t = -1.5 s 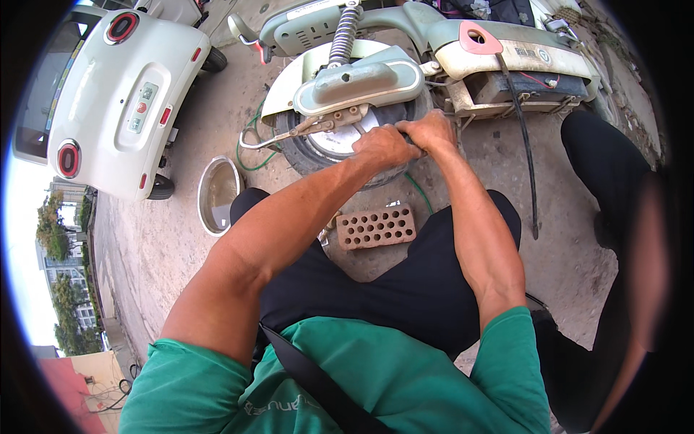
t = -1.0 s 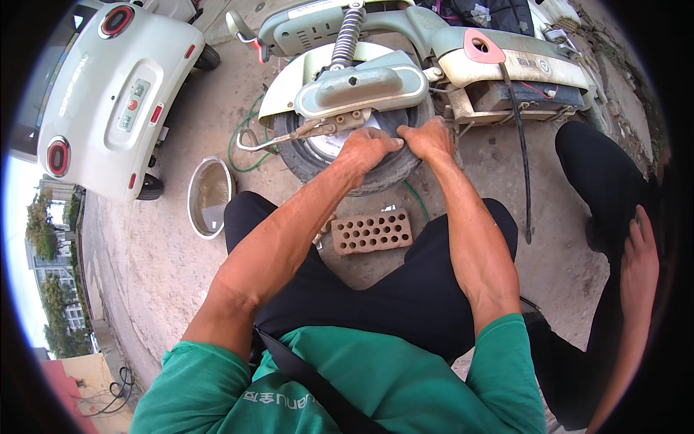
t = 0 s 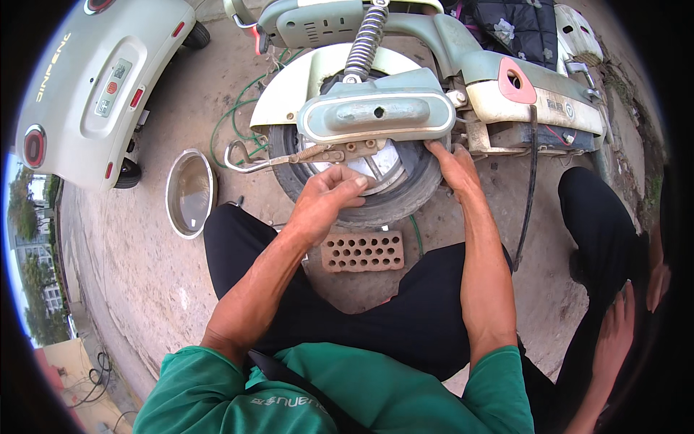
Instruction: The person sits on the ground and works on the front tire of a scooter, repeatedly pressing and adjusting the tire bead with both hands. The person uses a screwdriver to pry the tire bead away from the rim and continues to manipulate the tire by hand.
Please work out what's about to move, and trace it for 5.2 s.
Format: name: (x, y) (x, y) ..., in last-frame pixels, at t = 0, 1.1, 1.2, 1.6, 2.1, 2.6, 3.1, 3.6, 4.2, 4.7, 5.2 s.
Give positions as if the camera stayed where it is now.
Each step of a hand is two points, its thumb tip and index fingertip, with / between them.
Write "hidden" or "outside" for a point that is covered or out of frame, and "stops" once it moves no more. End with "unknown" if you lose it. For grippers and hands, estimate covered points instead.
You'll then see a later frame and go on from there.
scooter wheel with black tire: (358, 168) (370, 173) (371, 173) (370, 170) (380, 171) (382, 166) (376, 170) (371, 173) (366, 166) stops
left hand: (363, 181)/(366, 190) (318, 158)/(306, 151) (318, 156)/(301, 146) (315, 165)/(307, 157) (325, 172)/(318, 165) (326, 159)/(318, 158) (319, 147)/(303, 139) (321, 173)/(314, 169) (314, 156)/(314, 153) (303, 156)/(304, 157) (411, 189)/(393, 158)
right hand: (427, 141)/(444, 151) (456, 143)/(443, 137) (456, 147)/(444, 139) (462, 140)/(443, 134) (475, 131)/(453, 127) (468, 143)/(451, 136) (462, 157)/(446, 148) (462, 131)/(444, 130) (454, 145)/(438, 139) (436, 158)/(434, 158) (420, 164)/(443, 157)

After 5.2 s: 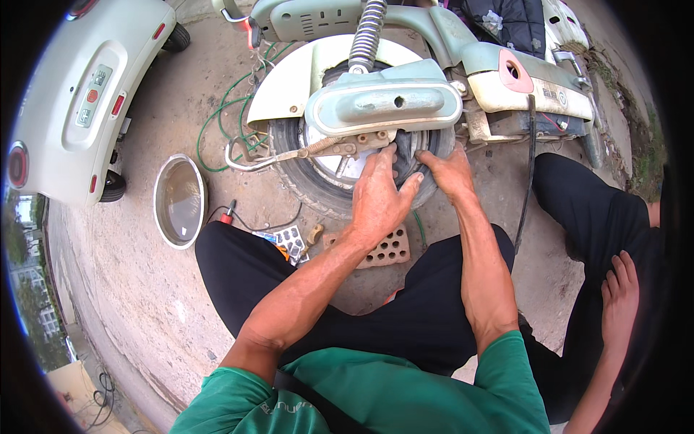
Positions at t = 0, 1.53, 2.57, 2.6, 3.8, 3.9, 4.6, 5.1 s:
left hand: (414, 180)/(393, 150) (399, 204)/(373, 188) (406, 214)/(388, 180) (406, 214)/(388, 181) (405, 218)/(396, 190) (408, 215)/(398, 195) (399, 208)/(389, 191) (309, 185)/(304, 174)
right hand: (418, 154)/(437, 146) (408, 145)/(428, 147) (423, 145)/(434, 137) (420, 147)/(433, 139) (433, 188)/(418, 172) (442, 198)/(417, 175) (432, 202)/(422, 187) (444, 133)/(446, 130)

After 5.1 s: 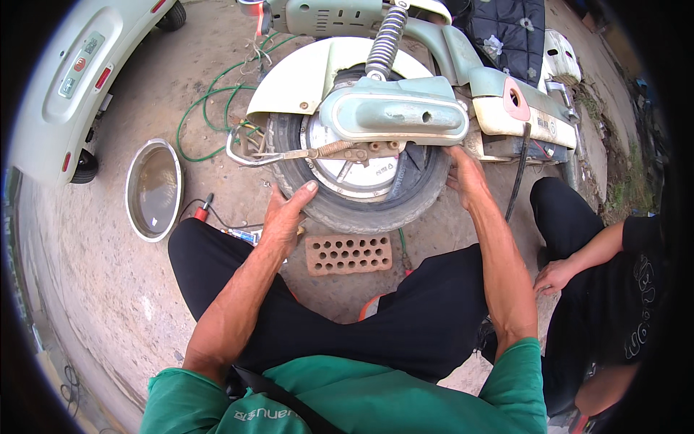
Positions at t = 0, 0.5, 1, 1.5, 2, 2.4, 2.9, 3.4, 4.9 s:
left hand: (307, 185)/(299, 173) (309, 171)/(300, 161) (301, 162)/(298, 156) (317, 187)/(312, 177) (301, 150)/(306, 148) (313, 172)/(306, 161) (320, 177)/(312, 168) (296, 154)/(297, 150) (392, 196)/(397, 175)
right hand: (444, 149)/(442, 146) (440, 131)/(421, 129) (432, 149)/(418, 143) (441, 123)/(417, 125) (438, 151)/(420, 143) (440, 154)/(423, 147) (441, 132)/(424, 129) (432, 162)/(416, 155) (435, 168)/(430, 166)

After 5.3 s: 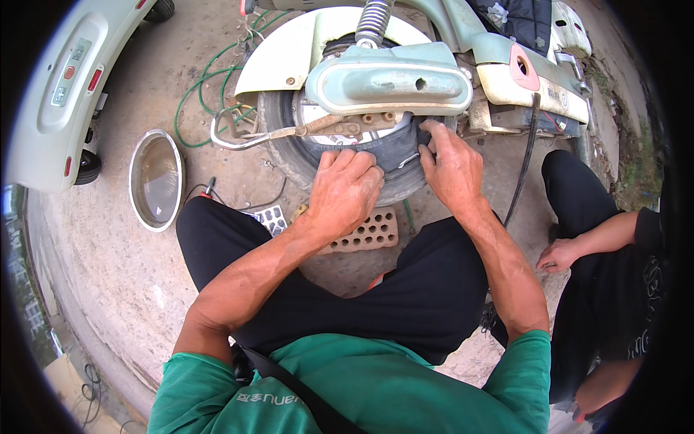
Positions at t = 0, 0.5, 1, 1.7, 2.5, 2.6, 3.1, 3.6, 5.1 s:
left hand: (375, 187)/(380, 170) (369, 219)/(380, 179) (354, 215)/(356, 161) (354, 209)/(343, 172) (349, 210)/(344, 170) (343, 209)/(340, 170) (360, 210)/(336, 180) (311, 185)/(294, 166) (322, 160)/(317, 148)
right hand: (425, 152)/(427, 133) (427, 191)/(406, 147) (428, 186)/(414, 156) (434, 188)/(418, 160) (431, 185)/(414, 152) (429, 184)/(412, 151) (430, 180)/(412, 169) (406, 209)/(410, 171) (450, 100)/(426, 96)

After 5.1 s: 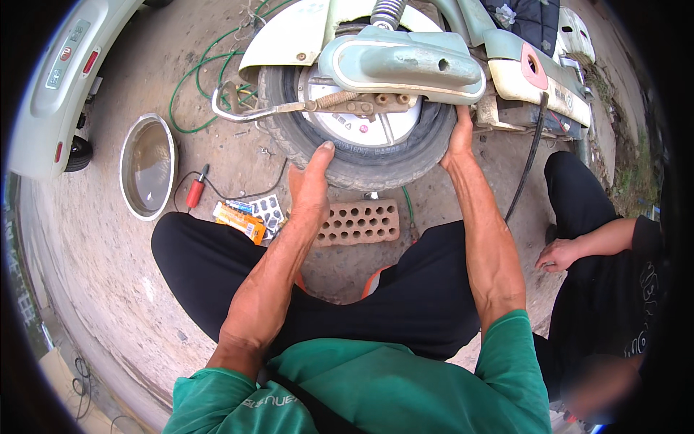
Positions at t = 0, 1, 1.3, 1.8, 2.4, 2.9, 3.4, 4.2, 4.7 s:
left hand: (327, 145)/(321, 134) (334, 203)/(309, 188) (398, 190)/(390, 158) (413, 188)/(390, 159) (418, 185)/(390, 160) (420, 187)/(397, 152) (423, 189)/(400, 161) (387, 198)/(376, 166) (398, 202)/(378, 176)
right hand: (459, 93)/(433, 88) (436, 124)/(434, 135) (432, 125)/(432, 136) (447, 172)/(462, 129) (451, 160)/(433, 136) (454, 160)/(439, 146) (448, 167)/(433, 136) (445, 174)/(434, 150) (421, 170)/(419, 155)

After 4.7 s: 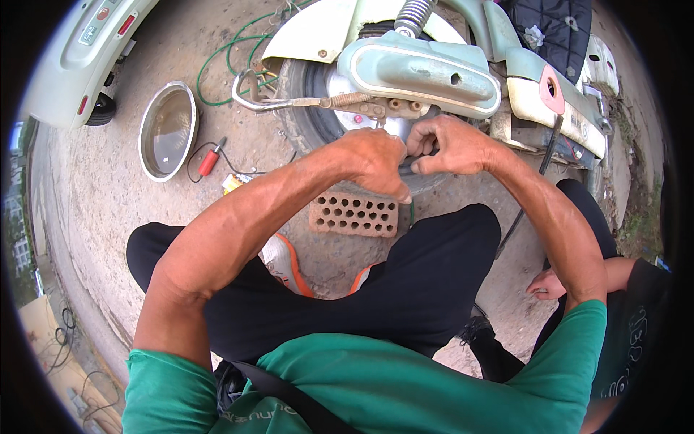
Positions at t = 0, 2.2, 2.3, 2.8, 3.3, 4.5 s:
scooter wheel with black tire: (367, 124) (374, 124) (373, 121) (375, 123) (374, 127) (375, 135)
left hand: (396, 198)/(383, 171) (327, 178)/(345, 148) (314, 171)/(330, 143) (324, 184)/(327, 152) (347, 190)/(359, 155) (343, 178)/(333, 187)
right hand: (423, 172)/(425, 158) (361, 191)/(373, 164) (356, 193)/(373, 160) (354, 196)/(374, 160) (454, 162)/(479, 169) (431, 158)/(425, 151)

